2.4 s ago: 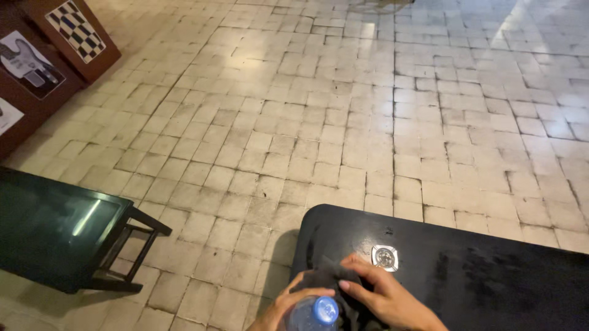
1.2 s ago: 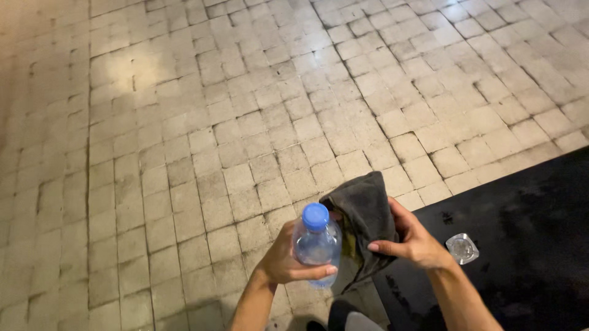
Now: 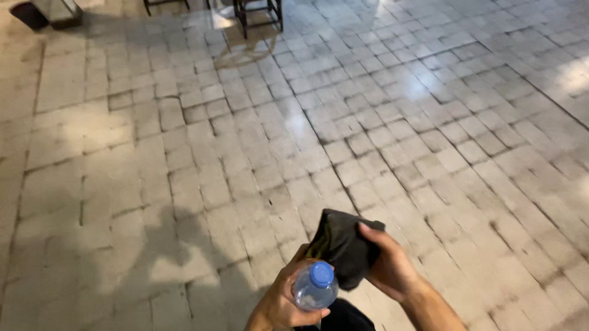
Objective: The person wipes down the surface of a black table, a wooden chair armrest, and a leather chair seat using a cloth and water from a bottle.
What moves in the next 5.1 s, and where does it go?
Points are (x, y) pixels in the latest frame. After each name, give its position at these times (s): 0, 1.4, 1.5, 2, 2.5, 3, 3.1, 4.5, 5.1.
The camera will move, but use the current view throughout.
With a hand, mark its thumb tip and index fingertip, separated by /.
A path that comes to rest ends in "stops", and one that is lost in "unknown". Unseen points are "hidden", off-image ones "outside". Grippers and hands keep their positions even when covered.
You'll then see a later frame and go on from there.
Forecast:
clear plastic water bottle with blue cap: (316, 288) outside outside outside outside outside outside outside outside
gray and yellow-green cloth: (344, 246) outside outside outside outside outside outside outside outside
left hand: (323, 311)/(326, 270) outside outside outside outside outside outside outside outside
right hand: (367, 228)/(342, 233) outside outside outside outside outside outside outside outside

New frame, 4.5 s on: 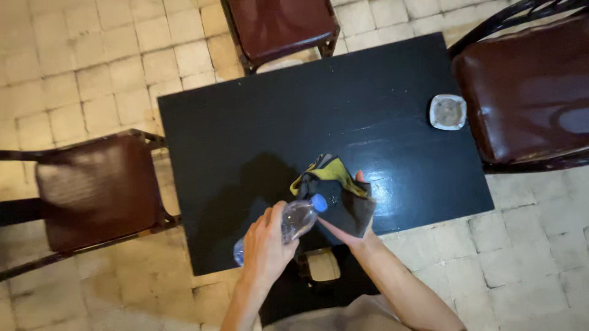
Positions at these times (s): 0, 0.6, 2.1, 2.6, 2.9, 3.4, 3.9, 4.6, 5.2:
clear plastic water bottle with blue cap: (283, 227) (265, 245) (292, 281) (313, 257) (348, 240) (288, 258) (241, 320) (250, 323) (269, 301)
gray and yellow-green cloth: (339, 193) (324, 177) (323, 197) (377, 198) (469, 190) (404, 183) (247, 235) (261, 231) (327, 211)
left hand: (293, 241)/(286, 205) (284, 238)/(257, 229) (303, 272)/(277, 268) (331, 248)/(306, 241) (367, 240)/(345, 224) (314, 256)/(304, 244) (252, 303)/(227, 313) (261, 308)/(241, 315) (284, 289)/(263, 290)
right hand: (363, 173)/(325, 167) (332, 181)/(322, 160) (312, 221)/(309, 198) (368, 217)/(370, 193) (466, 189)/(480, 170) (388, 197)/(397, 171) (228, 266)/(216, 245) (261, 224)/(254, 213) (337, 204)/(339, 182)

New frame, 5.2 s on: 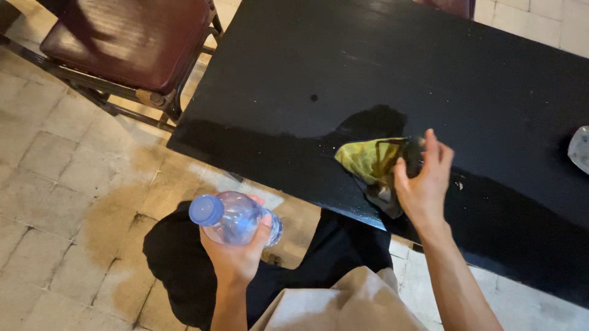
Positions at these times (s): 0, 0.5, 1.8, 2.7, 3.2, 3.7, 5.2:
clear plastic water bottle with blue cap: (237, 220) (274, 218) (269, 222) (242, 212) (227, 206) (201, 207) (199, 191)
gray and yellow-green cloth: (380, 168) (406, 172) (408, 175) (335, 134) (275, 93) (323, 120) (356, 180)
left hand: (269, 218)/(239, 197) (306, 222)/(278, 198) (302, 225)/(270, 198) (271, 211)/(241, 192) (257, 203)/(225, 184) (232, 202)/(198, 186) (228, 186)/(197, 171)
right hand: (402, 164)/(425, 134) (419, 186)/(423, 190) (409, 170)/(413, 164) (322, 165)/(326, 118) (255, 109)/(261, 69) (299, 139)/(313, 93) (348, 207)/(343, 162)

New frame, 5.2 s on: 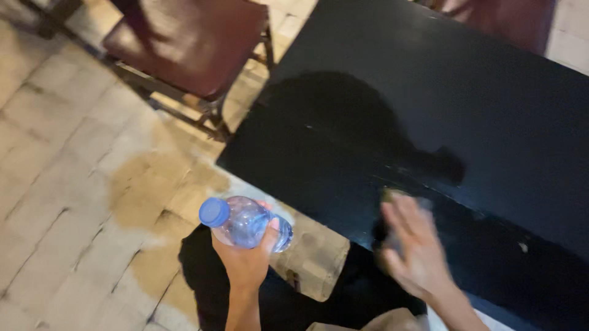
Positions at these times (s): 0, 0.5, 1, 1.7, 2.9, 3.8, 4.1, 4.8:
clear plastic water bottle with blue cap: (247, 222) (306, 228) (397, 217) (442, 227) (357, 184) (340, 161) (326, 166) (289, 158)
gray and yellow-green cloth: (403, 225) (414, 146) outside (493, 239) (559, 216) (481, 194) (468, 90) (464, 135)
left hand: (275, 221)/(247, 202) (337, 236)/(306, 203) (426, 236)/(401, 189) (469, 245)/(450, 193) (385, 195)/(364, 156) (369, 172)/(344, 142) (354, 175)/(330, 145) (319, 163)/(289, 132)
right hand: (391, 252)/(391, 203) (386, 165)/(401, 135) outside (451, 244)/(479, 218) (521, 209)/(547, 192) (453, 192)/(474, 171) (436, 78)/(469, 64) (438, 134)/(458, 109)

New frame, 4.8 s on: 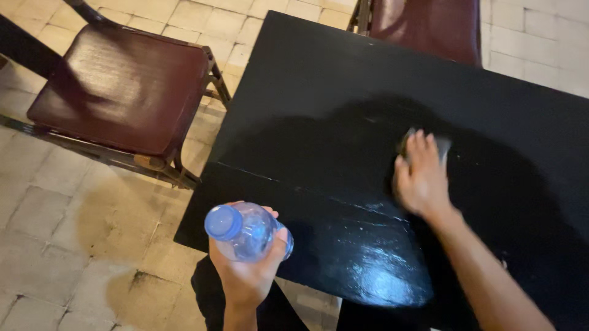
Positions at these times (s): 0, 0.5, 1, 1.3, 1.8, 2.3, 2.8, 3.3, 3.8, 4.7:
clear plastic water bottle with blue cap: (249, 233) (220, 234) (202, 228) (195, 229) (206, 258) (143, 263) (197, 206) (223, 119) (220, 119) (265, 139)
gray and yellow-green cloth: (423, 158) (246, 134) (372, 111) (261, 74) (289, 185) (206, 149) (367, 135) (249, 82) (350, 42) (413, 144)
left hand: (284, 230)/(245, 204) (254, 230)/(214, 208) (237, 224)/(197, 202) (230, 223)/(188, 203) (246, 257)/(199, 225) (191, 247)/(139, 232) (232, 203)/(191, 178) (255, 117)/(216, 92) (254, 119)/(217, 93) (295, 139)/(260, 111)
right hand: (398, 161)/(413, 134) (229, 164)/(229, 131) (350, 112)/(362, 84) (242, 89)/(244, 65) (287, 220)/(276, 187) (200, 183)/(192, 159) (351, 151)/(357, 124) (238, 118)/(229, 85) (329, 45)/(343, 19) (397, 165)/(402, 132)

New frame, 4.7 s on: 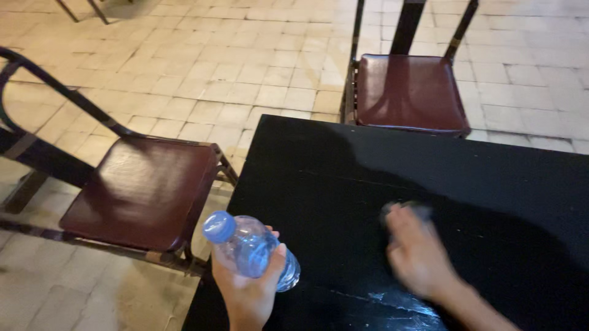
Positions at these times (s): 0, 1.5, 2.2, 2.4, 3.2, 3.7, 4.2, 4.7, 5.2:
clear plastic water bottle with blue cap: (251, 250) (300, 275) (328, 255) (320, 255) (349, 257) (360, 262) (424, 314) outside outside
gray and yellow-green cloth: (408, 222) (296, 187) (460, 154) (377, 138) (442, 136) (421, 144) (536, 239) outside outside
left hand: (280, 245)/(246, 224) (339, 277)/(299, 245) (363, 259)/(328, 230) (357, 256)/(317, 229) (388, 263)/(348, 229) (393, 265)/(355, 229) outside/(421, 278) outside/(458, 294) outside/(383, 311)
right hand: (396, 247)/(395, 211) (282, 214)/(277, 182) (428, 156)/(447, 135) (350, 148)/(362, 123) (409, 141)/(426, 120) (396, 158)/(400, 137) (496, 247)/(503, 216) outside outside

